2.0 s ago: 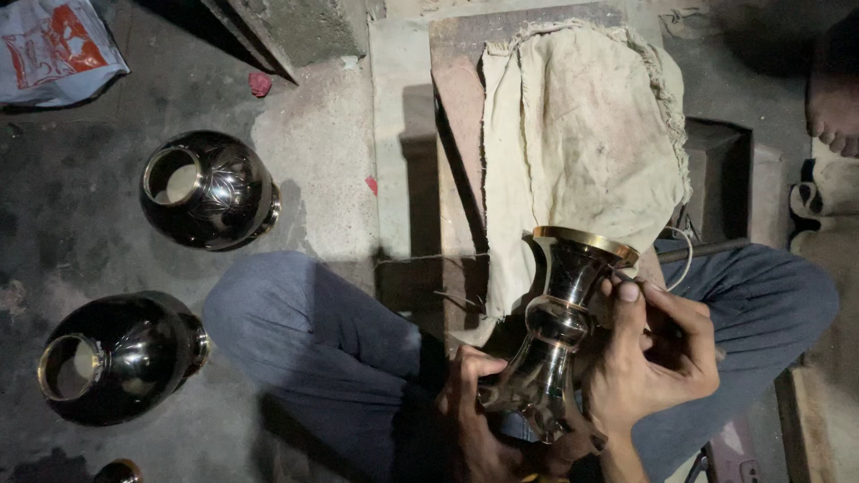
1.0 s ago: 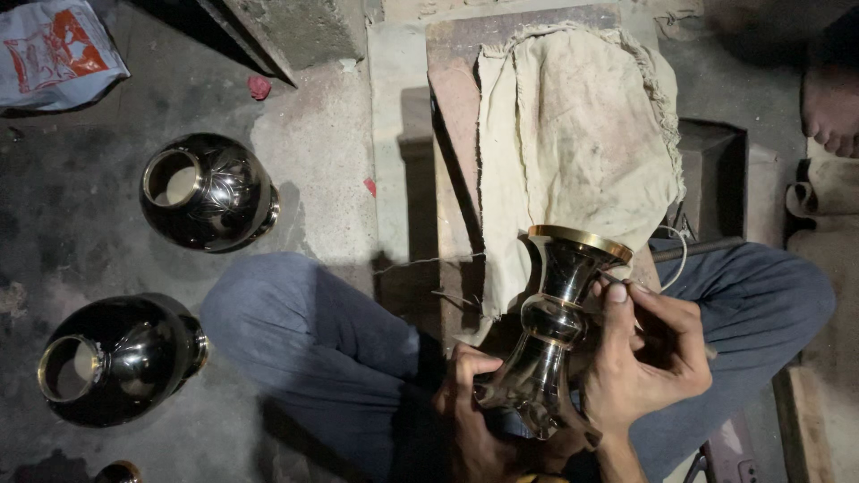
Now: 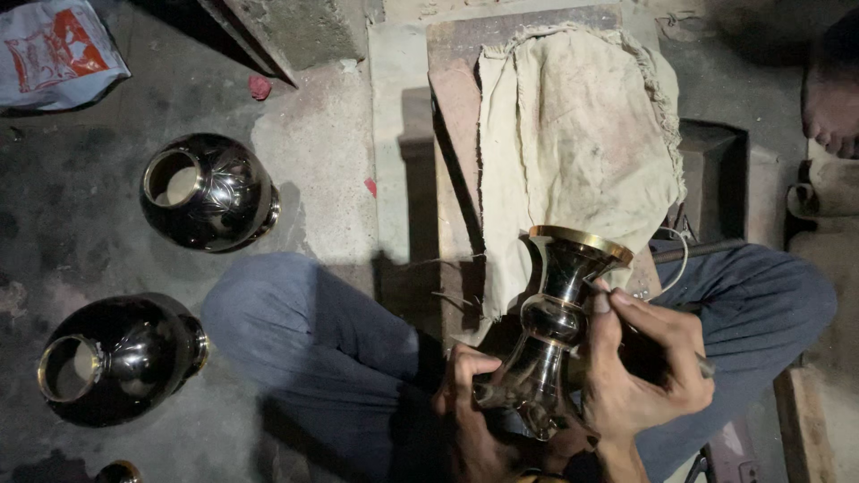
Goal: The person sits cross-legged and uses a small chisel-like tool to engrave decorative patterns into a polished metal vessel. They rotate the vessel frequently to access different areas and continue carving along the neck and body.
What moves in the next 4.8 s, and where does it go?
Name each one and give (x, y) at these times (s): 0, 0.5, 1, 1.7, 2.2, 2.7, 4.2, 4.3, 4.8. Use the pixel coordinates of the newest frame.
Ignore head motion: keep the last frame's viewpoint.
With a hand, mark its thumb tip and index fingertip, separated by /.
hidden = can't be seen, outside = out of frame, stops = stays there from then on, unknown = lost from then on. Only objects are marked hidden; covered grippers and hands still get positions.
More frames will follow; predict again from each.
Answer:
black and brass flared vase neck: (553, 319) (551, 319) (553, 330) (560, 339) stops
small metal engraving chisel: (652, 329) (649, 332) (646, 319) (651, 324) (652, 327) (652, 329) (656, 311) stops
left hand: (571, 438)/(473, 351) (574, 448)/(479, 351) (525, 383)/(500, 366) (609, 460)/(529, 381) (612, 460)/(531, 382) (615, 457)/(529, 384) (615, 454)/(530, 383) (615, 454)/(529, 385) (607, 463)/(527, 389)
right hand: (607, 291)/(619, 299) (599, 301)/(611, 307) (615, 308)/(629, 301) (622, 319)/(631, 302) (620, 319)/(628, 307) (619, 321)/(628, 309) (632, 302)/(641, 291) stops

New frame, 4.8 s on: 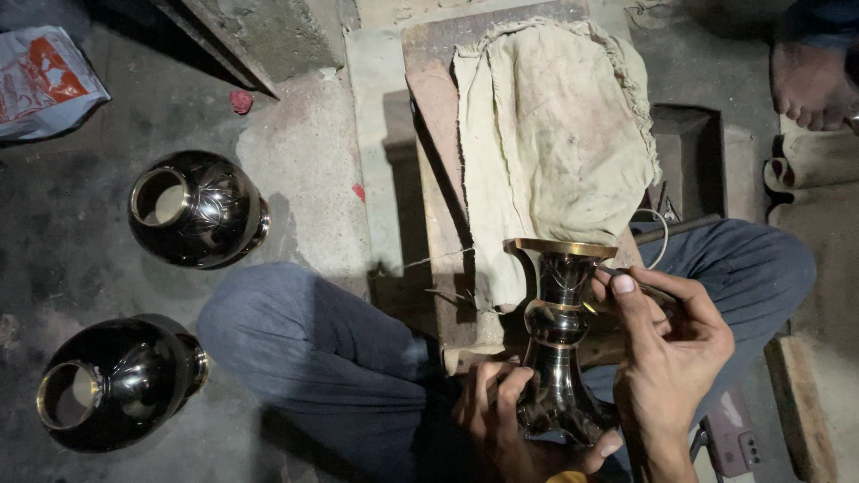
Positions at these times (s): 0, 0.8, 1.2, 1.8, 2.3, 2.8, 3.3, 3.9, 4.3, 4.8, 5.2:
black and brass flared vase neck: (556, 323) (503, 244) (506, 209) (505, 203) stops
small metal engraving chisel: (647, 288) (694, 250) (640, 209) (623, 198) (625, 195) (624, 192) (624, 189) (620, 186) (621, 180) (614, 176) (611, 173)
left hand: (608, 444)/(526, 379) (479, 304)/(457, 225) (480, 231)/(483, 167) (474, 206)/(475, 149) (474, 201)/(480, 149) (472, 200)/(476, 150) (467, 193)/(477, 147) (458, 187)/(469, 141) (460, 184)/(469, 138) stops
right hand: (625, 282)/(630, 271) (666, 247)/(676, 247) (589, 220)/(595, 201) (575, 210)/(581, 180) (585, 209)/(581, 200) (587, 208)/(580, 196) (591, 211)/(585, 199) (592, 219)/(584, 205) (590, 210)/(581, 198) (592, 216)/(580, 198) (593, 218)/(585, 207)

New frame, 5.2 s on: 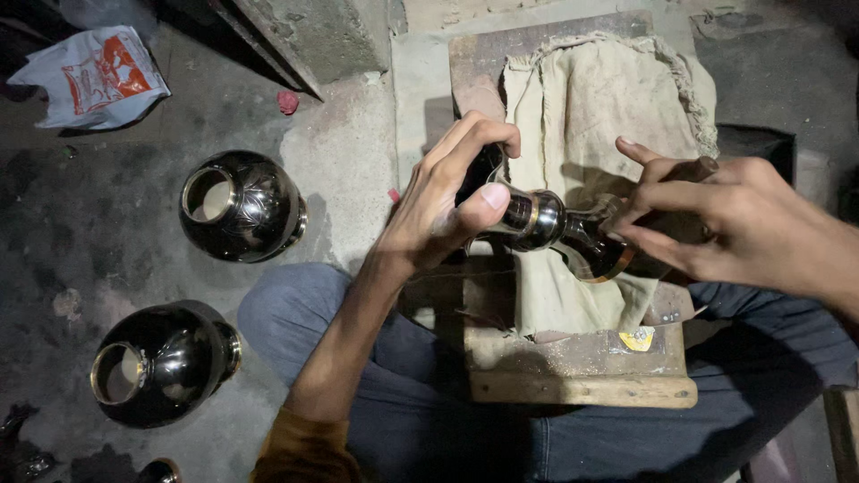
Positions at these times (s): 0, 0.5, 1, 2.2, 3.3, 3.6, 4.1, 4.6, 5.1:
black and brass flared vase neck: (541, 220) (541, 218) (541, 221) (545, 257) (549, 288) (550, 289) (550, 288) (545, 284) (542, 283)
small metal engraving chisel: (663, 196) (657, 199) (654, 199) (665, 231) (686, 306) (681, 306) (684, 297) (674, 294) (670, 289)
left hand: (497, 199)/(506, 148) (495, 193)/(504, 151) (496, 197)/(505, 152) (526, 332)/(522, 246) (542, 384)/(546, 330) (549, 392)/(554, 348) (559, 390)/(546, 356) (548, 384)/(537, 341) (552, 391)/(534, 329)
right hand: (639, 242)/(631, 229) (639, 242)/(626, 225) (641, 237)/(628, 224) (595, 233)/(657, 241) (628, 278)/(650, 269) (625, 283)/(642, 275) (623, 276)/(640, 269) (617, 270)/(634, 265) (616, 273)/(632, 268)

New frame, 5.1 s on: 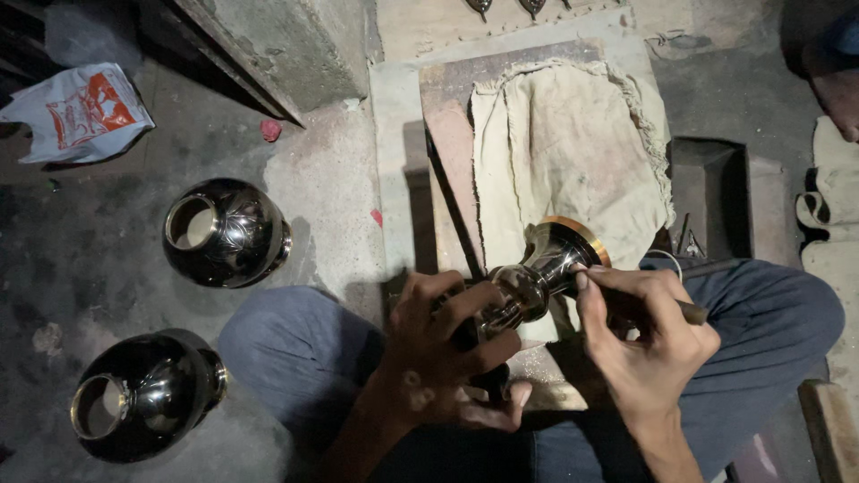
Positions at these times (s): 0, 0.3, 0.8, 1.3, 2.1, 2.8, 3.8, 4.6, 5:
black and brass flared vase neck: (519, 293) (518, 291) (518, 290) (515, 286) (515, 288) (523, 297) (528, 292) (515, 279) (518, 272)
small metal engraving chisel: (640, 293) (640, 291) (640, 292) (677, 297) (720, 289) (649, 310) (652, 301) (663, 309) (661, 316)
left hand: (535, 398)/(513, 338) (532, 397)/(511, 333) (527, 387)/(512, 327) (507, 369)/(487, 297) (500, 374)/(476, 311) (512, 388)/(499, 351) (519, 384)/(505, 350) (485, 345)/(467, 260) (479, 315)/(470, 235)
right hand: (589, 280)/(604, 274) (588, 281)/(598, 275) (587, 282)/(599, 277) (652, 282)/(659, 281) (696, 288)/(713, 273) (596, 286)/(614, 275) (596, 283)/(610, 280) (624, 280)/(624, 277) (617, 286)/(614, 272)

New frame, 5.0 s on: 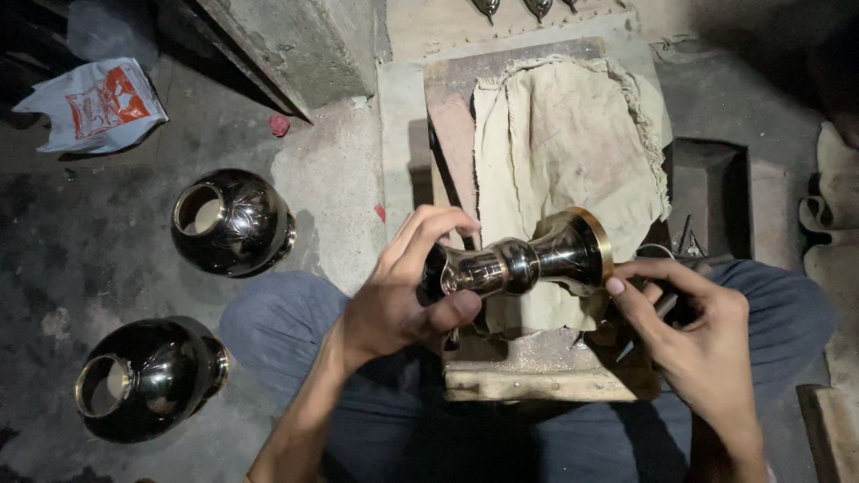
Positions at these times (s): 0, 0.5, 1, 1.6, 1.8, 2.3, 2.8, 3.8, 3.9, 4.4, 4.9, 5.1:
black and brass flared vase neck: (515, 266) (508, 279) (507, 278) (517, 267) (516, 269) (515, 267) (512, 263) (519, 259) (518, 260) (515, 252) (524, 297) (532, 310)
small metal engraving chisel: (658, 314) (707, 315) (630, 308) (640, 293) (639, 293) (637, 292) (635, 283) (656, 280) (708, 283) (653, 300) (650, 255) (660, 278)
left hand: (474, 304)/(469, 228) (466, 330)/(470, 254) (465, 336)/(474, 259) (484, 332)/(486, 250) (482, 335)/(485, 253) (481, 336)/(485, 256) (483, 324)/(483, 246) (479, 310)/(481, 240) (478, 305)/(478, 236) (462, 275)/(464, 217) (430, 321)/(468, 311) (443, 345)/(473, 328)
right hand: (614, 283)/(611, 270) (656, 308)/(669, 292) (579, 290)/(603, 263) (589, 276)/(603, 270) (584, 277)/(599, 274) (583, 274)/(596, 271) (582, 277)/(595, 269) (602, 275)/(612, 271) (653, 266)/(664, 267) (608, 282)/(613, 266) (608, 238)/(608, 230) (614, 263)/(629, 246)

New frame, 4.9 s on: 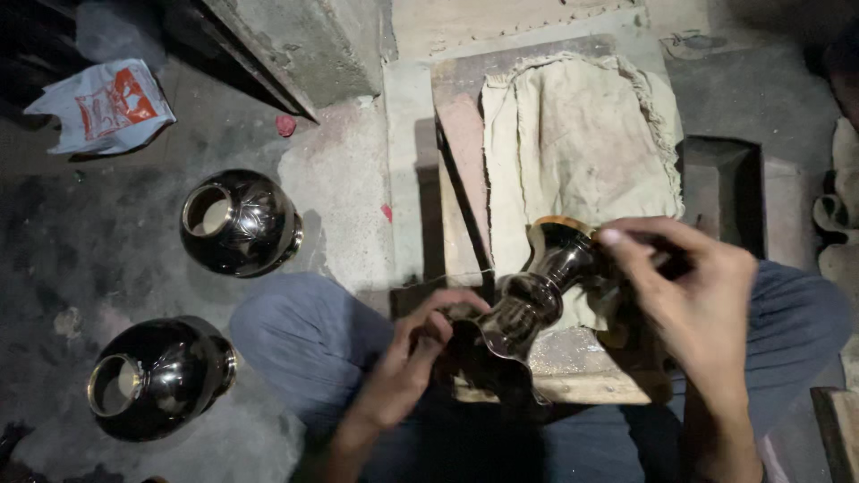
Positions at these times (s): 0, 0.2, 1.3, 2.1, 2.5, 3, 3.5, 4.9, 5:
black and brass flared vase neck: (532, 298) (540, 310) (572, 339) (567, 333) (565, 333) (556, 332) (550, 335) (546, 340) (548, 342)
small metal engraving chisel: (660, 255) (671, 279) (677, 306) (669, 295) (670, 288) (669, 286) (665, 284) (689, 310) (680, 321)
left hand: (437, 322)/(475, 311) (450, 346)/(480, 328) (497, 397)/(507, 374) (491, 386)/(499, 366) (493, 392)/(498, 364) (484, 386)/(490, 363) (466, 382)/(479, 366) (462, 396)/(475, 374) (461, 395)/(479, 370)
right hand: (617, 238)/(617, 230) (624, 264)/(639, 247) (625, 295)/(632, 273) (613, 294)/(623, 275) (615, 292)/(623, 272) (614, 297)/(630, 282) (609, 298)/(619, 284) (628, 299)/(645, 285) (620, 305)/(637, 289)

